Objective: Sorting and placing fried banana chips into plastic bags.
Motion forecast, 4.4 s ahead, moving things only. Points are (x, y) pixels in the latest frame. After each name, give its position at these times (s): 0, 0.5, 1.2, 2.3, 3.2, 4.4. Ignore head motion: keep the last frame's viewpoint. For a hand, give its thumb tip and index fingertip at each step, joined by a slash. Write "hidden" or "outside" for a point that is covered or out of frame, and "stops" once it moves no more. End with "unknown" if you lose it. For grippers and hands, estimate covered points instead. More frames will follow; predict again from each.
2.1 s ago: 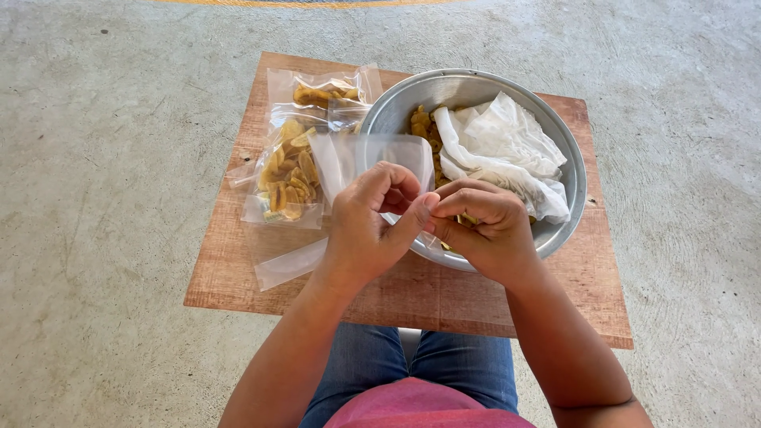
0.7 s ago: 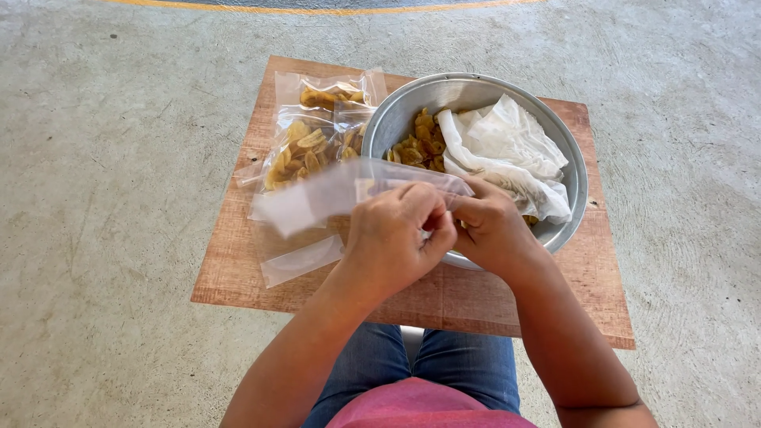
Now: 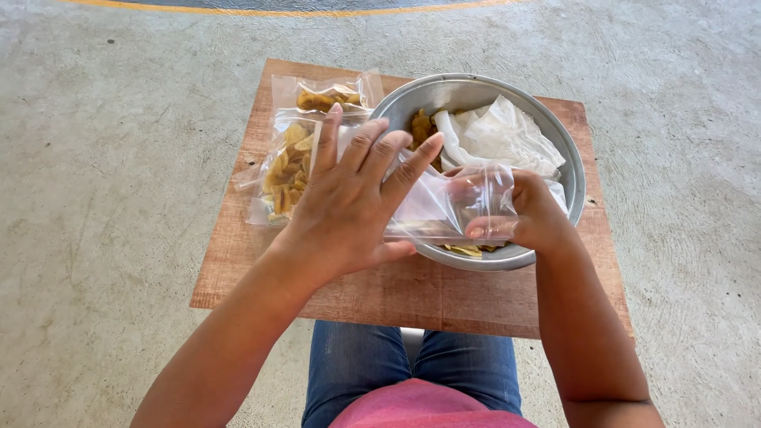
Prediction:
clear zip pouch with label: (426, 202) (419, 200) (425, 202) (425, 210) (431, 205) (434, 217)
left hand: (413, 249)/(434, 137) (412, 240)/(420, 147) (322, 191)/(324, 178) (353, 200)/(339, 207) (359, 209)/(363, 194) (417, 268)/(427, 155)
right hand: (468, 235)/(458, 189) (456, 247)/(446, 178) (473, 262)/(468, 171) (470, 272)/(466, 181) (470, 265)/(467, 176) (451, 249)/(439, 212)

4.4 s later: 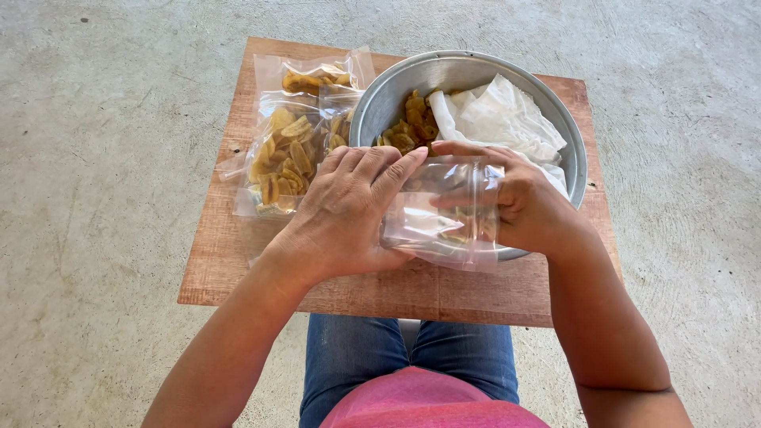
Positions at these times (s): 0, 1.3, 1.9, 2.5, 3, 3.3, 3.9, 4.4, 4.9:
clear zip pouch with label: (428, 209) (420, 207) (417, 212) (414, 197) (362, 191) (357, 209) (312, 215) (309, 221) (308, 221)
white paper towel: (499, 125) (499, 125) (499, 125) (499, 125) (499, 125) (507, 114) (476, 130) (433, 154) (433, 167)
left hand: (411, 262)/(420, 144) (396, 249)/(397, 154) (408, 243)/(395, 168) (401, 235)/(388, 161) (362, 234)/(340, 160) (371, 245)/(343, 167) (353, 252)/(313, 186) stops
right hand: (446, 242)/(433, 204) (448, 240)/(420, 192) (444, 243)/(409, 189) (451, 272)/(424, 223) (486, 193)/(478, 168) (503, 174)/(506, 148) (465, 178)/(453, 151) (423, 205)/(408, 162) (431, 194)/(417, 165)

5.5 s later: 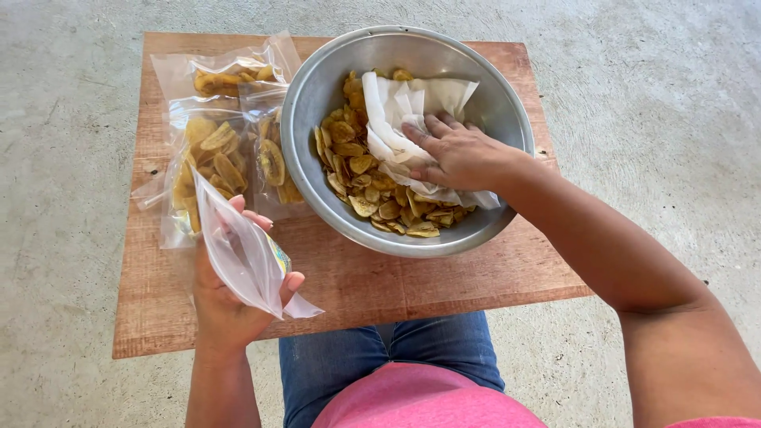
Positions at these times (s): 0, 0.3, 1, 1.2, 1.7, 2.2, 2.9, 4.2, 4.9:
clear zip pouch with label: (243, 250) (247, 253) (245, 259) (234, 262) (242, 262) (234, 265) (234, 268) (260, 250) (246, 256)
white paper towel: (419, 128) (415, 139) (374, 118) (394, 94) (409, 140) (427, 73) (371, 110) (431, 137) (372, 119)
left hand: (304, 279)/(238, 204) (307, 285)/(242, 208) (305, 289)/(236, 213) (300, 288)/(229, 214) (305, 287)/(233, 212) (302, 289)/(226, 214) (301, 294)/(227, 219) (316, 284)/(252, 213) (311, 285)/(244, 212)
right hand: (406, 172)/(405, 125) (416, 161)/(406, 134) (372, 155)/(357, 114) (400, 118)/(390, 99) (400, 188)/(393, 143) (430, 105)/(426, 81) (377, 144)/(374, 110) (423, 169)/(422, 137) (357, 163)/(350, 111)

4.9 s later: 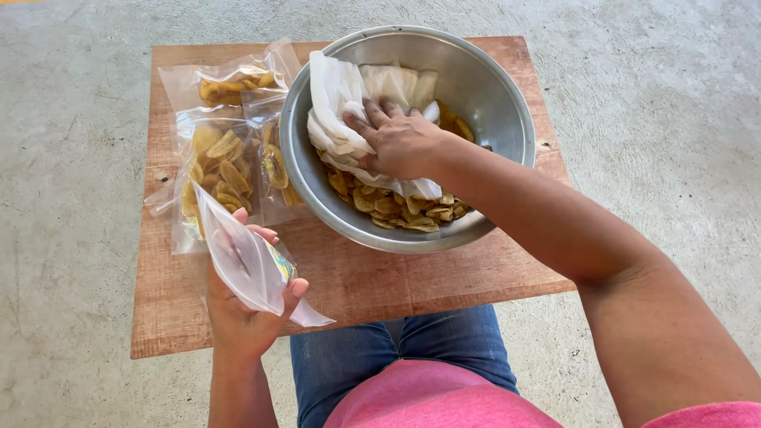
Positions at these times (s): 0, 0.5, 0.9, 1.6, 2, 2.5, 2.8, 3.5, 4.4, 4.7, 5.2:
clear zip pouch with label: (246, 258) (212, 246) (248, 217) (238, 211) (275, 190) (268, 186) (278, 188) (338, 202) (349, 202) (357, 200) (360, 208)
white paper towel: (366, 119) (400, 100) (408, 166) (446, 77) (415, 114) (417, 92) (400, 99) (422, 106) stops
left hand: (310, 285)/(243, 216) (282, 275)/(207, 207) (305, 257)/(240, 190) (298, 250)/(222, 178) (313, 240)/(247, 153) (308, 243)/(241, 154) (315, 240)/(247, 152) (328, 237)/(301, 164) (341, 239)/(313, 164) (341, 230)/(330, 159) (380, 250)/(341, 165)
right hand: (355, 164)/(346, 113) (403, 128)/(405, 108) (405, 223)/(387, 180) (449, 100)/(440, 65) (411, 149)/(403, 113) (418, 113)/(408, 90) (394, 137)/(386, 96) (405, 176)/(394, 163) (404, 203)/(386, 191) (401, 207)/(380, 199) (393, 226)/(385, 196)

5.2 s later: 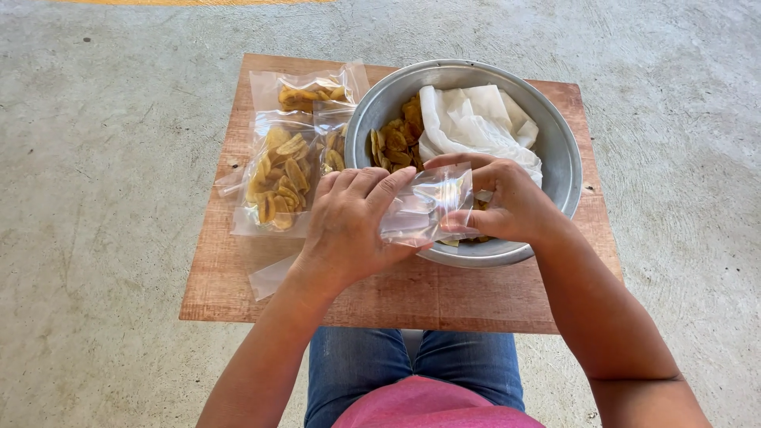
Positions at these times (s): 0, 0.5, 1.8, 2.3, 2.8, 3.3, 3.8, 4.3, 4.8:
clear zip pouch with label: (416, 208) (407, 203) (392, 205) (432, 193) (445, 188) (457, 193) (424, 167) (394, 157) (379, 157)
long banana chip: hidden hidden (498, 178) (502, 192) (495, 183) (439, 202) (397, 178) (360, 183) (347, 186)
left hand: (429, 250)/(408, 166) (395, 237)/(388, 178) (379, 234)/(364, 180) (400, 224)/(405, 160) (411, 220)/(424, 154) (436, 212)/(448, 150) (410, 220)/(401, 137) (401, 212)/(370, 138) (391, 213)/(361, 140)
right hand: (444, 230)/(438, 202) (443, 194)/(436, 195) (540, 172)/(532, 173) (550, 185)/(540, 187) (541, 175)/(526, 176) (480, 208)/(468, 194) (494, 159)/(490, 144) (489, 169)/(493, 124) (489, 169)/(487, 142)

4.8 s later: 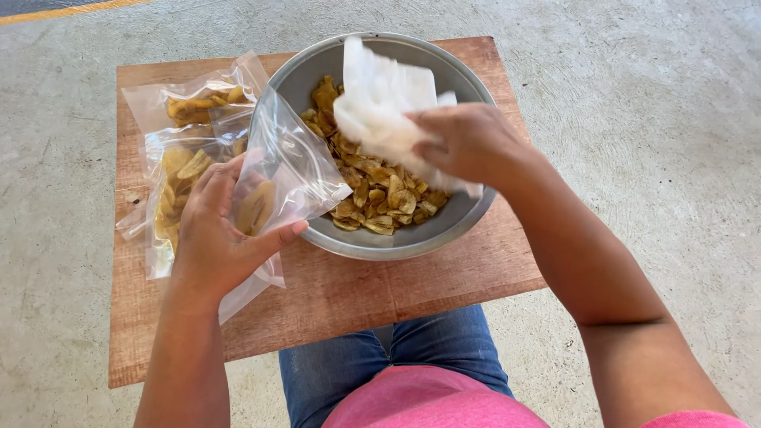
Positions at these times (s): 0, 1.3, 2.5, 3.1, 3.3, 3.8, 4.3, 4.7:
clear zip pouch with label: (283, 169) (285, 170) (288, 178) (299, 180) (325, 181) (369, 163) (367, 157) (360, 147)
white paper towel: (395, 113) (388, 109) (438, 92) stops
long banana chip: (254, 208) (255, 209) (259, 210) (264, 212) (285, 208) (328, 173) (329, 169) (317, 175)
small round banana chip: hidden hidden hidden (401, 184) (402, 185) (423, 154) (376, 167) (332, 170)
left hand: (309, 226)/(261, 154) (308, 225)/(256, 154) (310, 231)/(260, 154) (317, 232)/(262, 160) (327, 230)/(281, 155) (358, 206)/(331, 125) (368, 204)/(333, 117) (370, 207)/(318, 111)
right hand: (411, 155)/(406, 126) (398, 151)/(386, 121) (398, 205)/(409, 187) (409, 187)/(412, 179) (412, 180)/(414, 174) (436, 148)/(440, 149) (396, 158)/(387, 151) (364, 155)/(344, 127)

